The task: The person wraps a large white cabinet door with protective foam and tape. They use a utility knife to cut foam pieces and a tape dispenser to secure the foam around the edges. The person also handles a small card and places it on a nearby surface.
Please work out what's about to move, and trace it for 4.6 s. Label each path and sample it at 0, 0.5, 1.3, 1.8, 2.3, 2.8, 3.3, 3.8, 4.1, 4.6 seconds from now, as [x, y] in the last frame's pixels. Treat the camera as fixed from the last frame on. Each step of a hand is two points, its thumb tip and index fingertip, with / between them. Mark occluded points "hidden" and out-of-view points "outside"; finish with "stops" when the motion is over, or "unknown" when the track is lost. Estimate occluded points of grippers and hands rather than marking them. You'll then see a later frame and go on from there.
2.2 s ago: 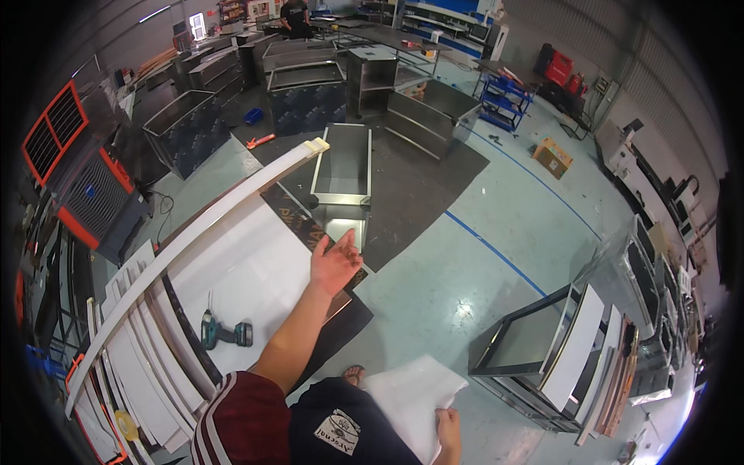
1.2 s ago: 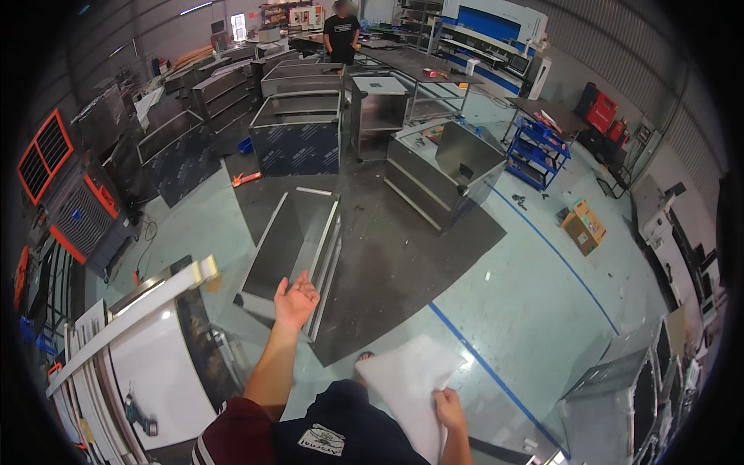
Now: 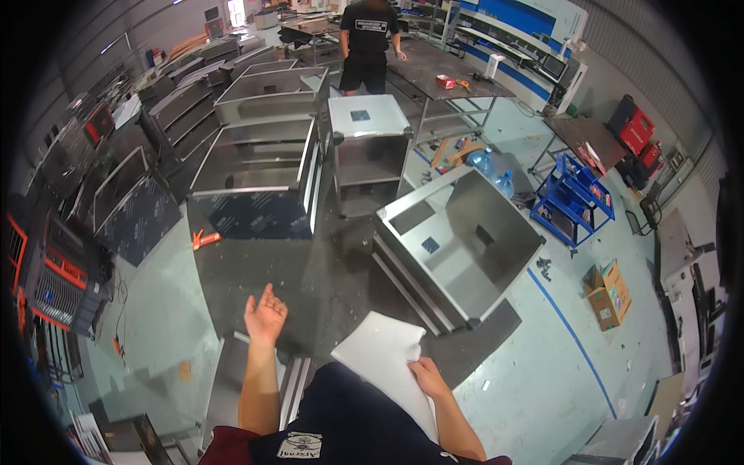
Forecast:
large white foam sheet: [386, 358] [392, 257] [389, 200] [386, 189] [383, 170] [378, 177] [380, 196] [409, 251] [409, 230] [387, 216]
small blue card-like banknote: hidden hidden [403, 67] [400, 83] [369, 97] [362, 133] [369, 136] [377, 153] [372, 149] [401, 129]
left hand: [252, 297]/[269, 286] [314, 190]/[331, 188] [367, 116]/[370, 118] [398, 85]/[399, 88] [366, 103]/[366, 107] [358, 140]/[359, 145] [365, 139]/[370, 141] [373, 156]/[379, 156] [369, 152]/[374, 152] [394, 134]/[398, 136]
right hand: [407, 366]/[400, 370] [408, 264]/[401, 269] [398, 208]/[396, 214] [388, 192]/[381, 196] [387, 169]/[382, 177] [383, 175]/[379, 183] [386, 199]/[386, 207] [423, 242]/[412, 244] [422, 221]/[410, 224] [395, 213]/[392, 218]

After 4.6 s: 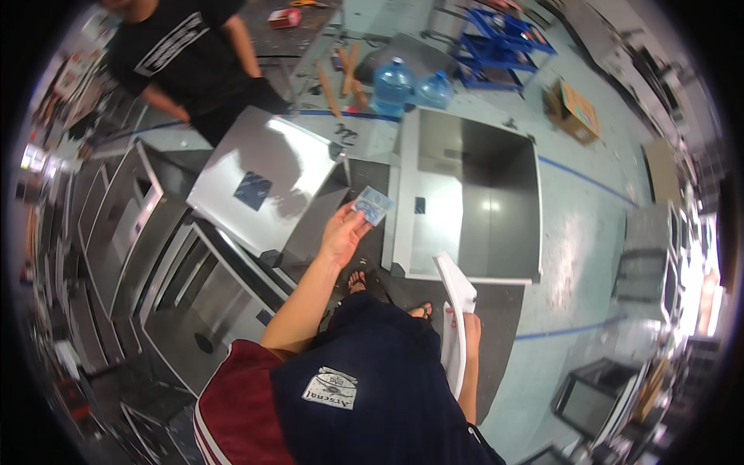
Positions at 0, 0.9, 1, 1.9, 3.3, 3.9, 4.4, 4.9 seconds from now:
large white foam sheet: [455, 320] [491, 374] [505, 387] [569, 400] outside outside outside outside
small white foam piece: hidden hidden hidden [549, 386] [591, 445] [575, 455] outside outside
small blue card-like banknote: [372, 206] hidden hidden hidden [607, 456] outside outside outside
left hand: [361, 213]/[362, 202] [538, 309]/[532, 307] [556, 310]/[548, 313] [585, 383]/[581, 380] [604, 457]/[602, 454] outside outside outside
right hand: [462, 313]/[455, 312] [517, 362]/[509, 363] [528, 370]/[522, 371] [562, 403]/[557, 398] outside outside outside outside

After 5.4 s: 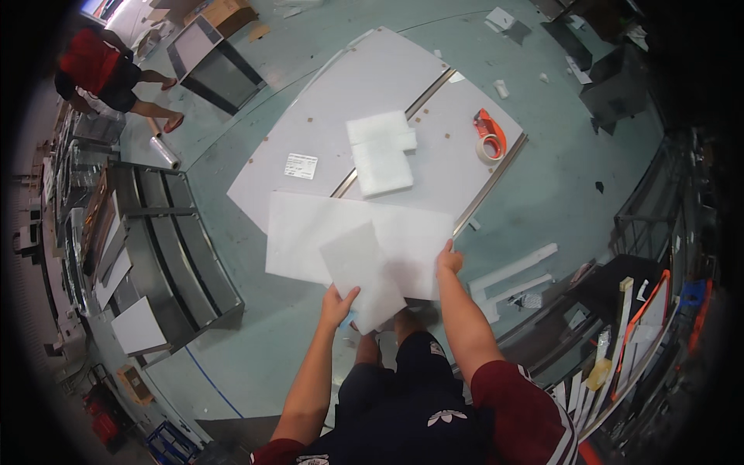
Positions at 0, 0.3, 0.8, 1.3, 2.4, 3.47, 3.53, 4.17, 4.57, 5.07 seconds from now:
large white foam sheet: [358, 244] [351, 230] [351, 230] [351, 230] [351, 230] hidden hidden hidden hidden hidden
small white foam piece: [363, 277] [379, 268] [382, 261] [348, 255] [347, 215] hidden hidden hidden hidden hidden
small blue card-like banknote: [348, 319] [353, 307] [361, 288] [343, 295] [204, 322] [118, 108] [121, 102] [137, 32] [133, 32] [113, 39]
orange tape dispenser: [489, 136] [489, 136] [489, 144] [414, 225] [427, 225] hidden hidden hidden hidden hidden
left hand: [356, 290]/[350, 283] [373, 272]/[366, 257] [379, 257]/[369, 248] [339, 263]/[339, 265] [194, 296]/[204, 301] [117, 104]/[124, 103] [119, 100]/[125, 99] [121, 101]/[125, 106] [112, 67]/[116, 67] [110, 87]/[112, 86]
right hand: [449, 238]/[453, 251] [481, 194]/[495, 197] [491, 155]/[500, 154] [417, 232]/[431, 227] [358, 231]/[372, 244] [111, 108]/[116, 106] [114, 99]/[118, 98] [136, 30]/[138, 30] [129, 36]/[134, 34] [118, 31]/[121, 30]

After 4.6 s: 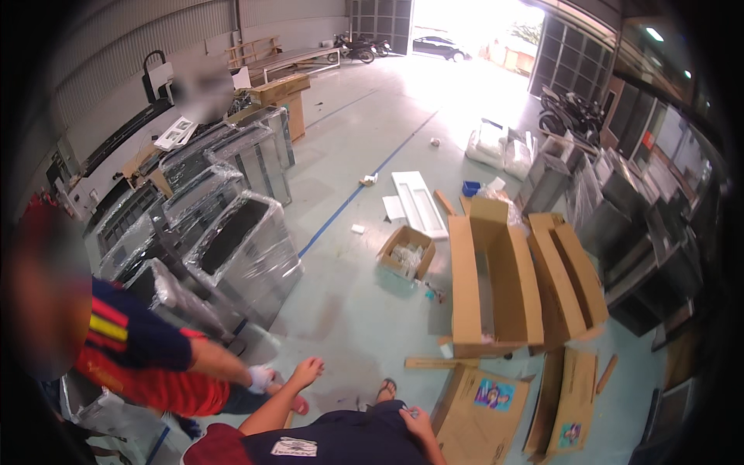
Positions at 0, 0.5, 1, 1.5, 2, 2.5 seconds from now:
small blue card-like banknote: [413, 413] [392, 226] [378, 133] [371, 91] hidden hidden
left hand: [319, 359]/[323, 365] [288, 331]/[290, 339] [300, 169]/[302, 172] [320, 126]/[318, 130] [355, 97]/[354, 100] [367, 89]/[365, 92]
right hand: [399, 412]/[408, 415] [414, 204]/[417, 210] [389, 217]/[392, 224] [368, 91]/[369, 93] [376, 128]/[375, 133] [399, 96]/[400, 101]

